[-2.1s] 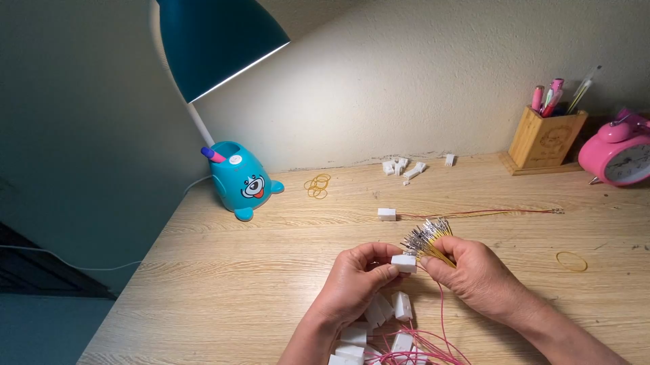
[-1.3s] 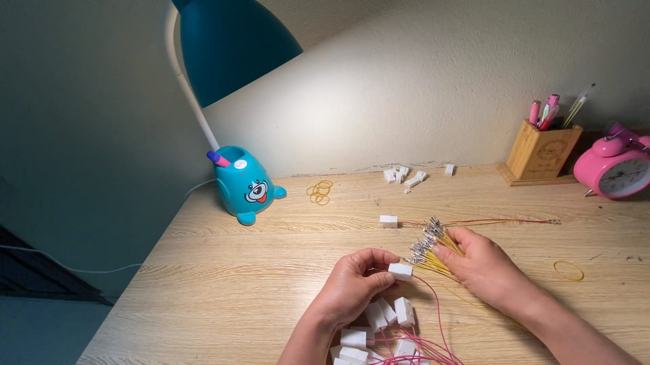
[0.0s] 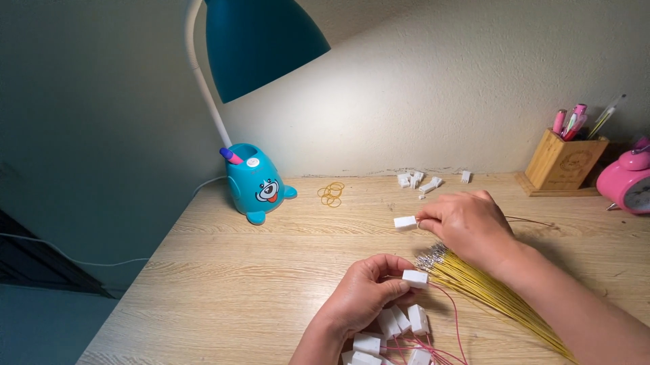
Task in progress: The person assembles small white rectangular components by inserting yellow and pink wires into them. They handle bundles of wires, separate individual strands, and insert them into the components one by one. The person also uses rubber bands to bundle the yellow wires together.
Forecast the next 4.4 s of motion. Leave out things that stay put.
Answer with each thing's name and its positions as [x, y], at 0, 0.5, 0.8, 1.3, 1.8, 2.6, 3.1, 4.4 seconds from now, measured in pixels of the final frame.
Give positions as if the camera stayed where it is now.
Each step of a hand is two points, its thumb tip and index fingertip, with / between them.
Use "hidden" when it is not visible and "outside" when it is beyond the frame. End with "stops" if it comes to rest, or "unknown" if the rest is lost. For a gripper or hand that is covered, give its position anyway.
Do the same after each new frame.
white connector with pink and yellow wires: [405, 223] [413, 260] [416, 261] [418, 260] [417, 263] stops
left hand: [411, 284]/[413, 274] [409, 280]/[396, 256] [410, 276]/[402, 259] [408, 274]/[412, 270] [407, 276]/[409, 268] [402, 279]/[403, 255] [405, 277]/[409, 263] [409, 272]/[413, 271]
right hand: [421, 225]/[419, 224] [430, 266]/[425, 265] [433, 267]/[426, 265] stops

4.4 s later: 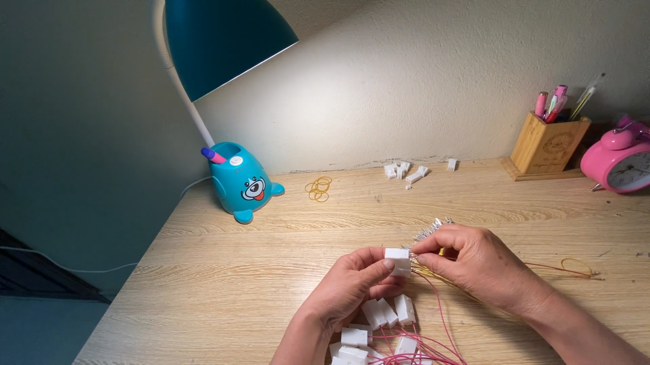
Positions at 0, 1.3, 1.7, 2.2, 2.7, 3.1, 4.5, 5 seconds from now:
bundle of yellow wires: [443, 243] [443, 243] [443, 243] [443, 243] [443, 243] [443, 243] hidden [498, 292]
white connector with pink wire: [400, 268] [397, 268] [397, 267] [397, 268] [399, 266] [399, 266] hidden [423, 269]
white connector with pink and yellow wires: [397, 257] [393, 257] [394, 254] [388, 256] [381, 224] [374, 209] hidden [405, 243]
right hand: [420, 259]/[412, 258] [421, 267]/[413, 270] [421, 268]/[414, 270] [420, 266]/[413, 269] [415, 220]/[409, 218] [401, 202]/[395, 204] unknown

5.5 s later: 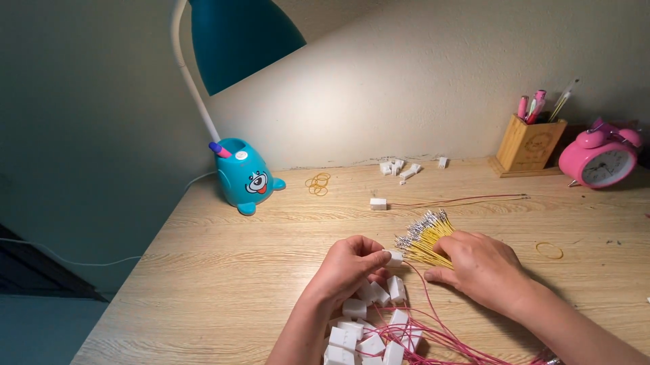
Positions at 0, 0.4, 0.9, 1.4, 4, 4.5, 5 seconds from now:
bundle of yellow wires: [447, 248] [435, 238] [431, 238] [432, 236] [442, 255] [442, 253] [445, 250]
white connector with pink wire: [393, 259] [394, 258] [392, 263] [393, 274] [409, 261] stops
left hand: [390, 255]/[385, 257] [396, 260]/[387, 248] [393, 271]/[390, 266] [385, 285]/[392, 279] unknown
right hand: [425, 274]/[438, 253] [433, 263]/[443, 260] [416, 255]/[434, 265] [437, 264]/[445, 264] [433, 256]/[445, 270] [434, 257]/[445, 269] [433, 270]/[443, 277]

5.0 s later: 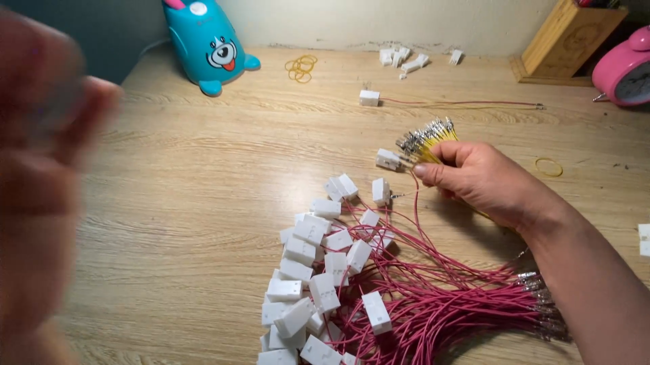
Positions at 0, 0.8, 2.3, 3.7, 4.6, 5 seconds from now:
bundle of yellow wires: [435, 150] [437, 150] [439, 150] [447, 158] [449, 156] [456, 170]
white connector with pink wire: [387, 159] [387, 159] [387, 159] [387, 159] [387, 159] [390, 173]
left hand: [86, 102]/[76, 34] [396, 187]/[398, 167] [368, 204]/[365, 183] [369, 227]/[351, 237] [386, 230]/[387, 222] [384, 183]/[389, 166]
right hand: [415, 173]/[424, 182] [414, 176]/[413, 184] [414, 173]/[430, 188] [427, 159]/[435, 177] [420, 166]/[415, 188] [432, 147]/[432, 176]

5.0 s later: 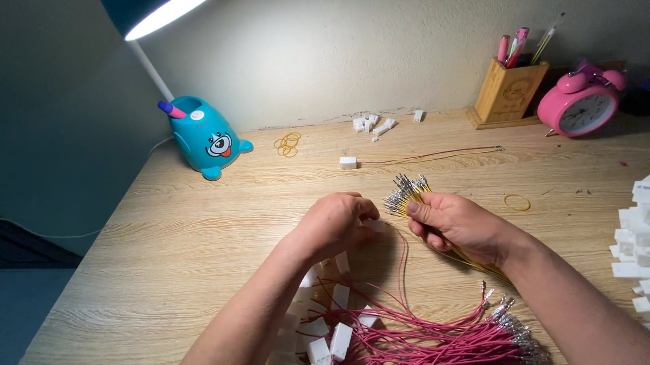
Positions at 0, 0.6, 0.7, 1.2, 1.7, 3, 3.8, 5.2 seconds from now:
bundle of yellow wires: [432, 215] [438, 220] [438, 220] [437, 221] [428, 219] [434, 212] [432, 214] [422, 207]
white connector with pink wire: [376, 225] [367, 214] [365, 215] [360, 214] [364, 214] [320, 239] stops
left hand: [371, 235]/[374, 219] [367, 225]/[372, 212] [365, 227]/[369, 214] [361, 223]/[365, 213] [367, 227]/[371, 211] [482, 265]/[490, 225] [489, 241]/[484, 233] [471, 222]/[475, 214]
right hand: [407, 198]/[413, 224] [416, 190]/[419, 216] [415, 192]/[418, 216] [411, 193]/[421, 215] [404, 210]/[400, 204] [524, 249]/[510, 234] [512, 241]/[529, 239] [575, 246]/[565, 242]

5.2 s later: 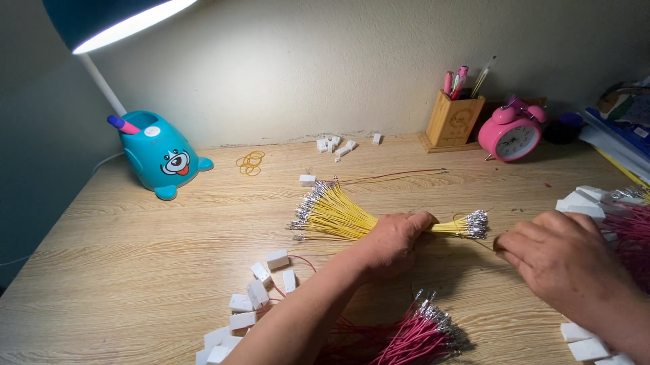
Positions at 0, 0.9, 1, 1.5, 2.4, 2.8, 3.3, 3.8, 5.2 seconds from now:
yellow rubber band: [484, 245] [488, 228] [482, 225] [474, 222] [463, 218] [459, 217] [461, 207] stops
left hand: [426, 239]/[429, 231] [437, 228]/[440, 215] [437, 228]/[441, 217] [432, 231]/[440, 217] [433, 245]/[450, 231] [438, 243]/[447, 234] [437, 226]/[437, 223] [377, 229]/[377, 188] [289, 257]/[277, 239]
right hand: [512, 259]/[504, 256] [515, 215]/[514, 238] [499, 215]/[510, 243] [500, 186]/[512, 201] [464, 217]/[467, 216] [465, 215]/[470, 219] [466, 204]/[466, 199] [464, 179]/[463, 178] [326, 239]/[336, 206]

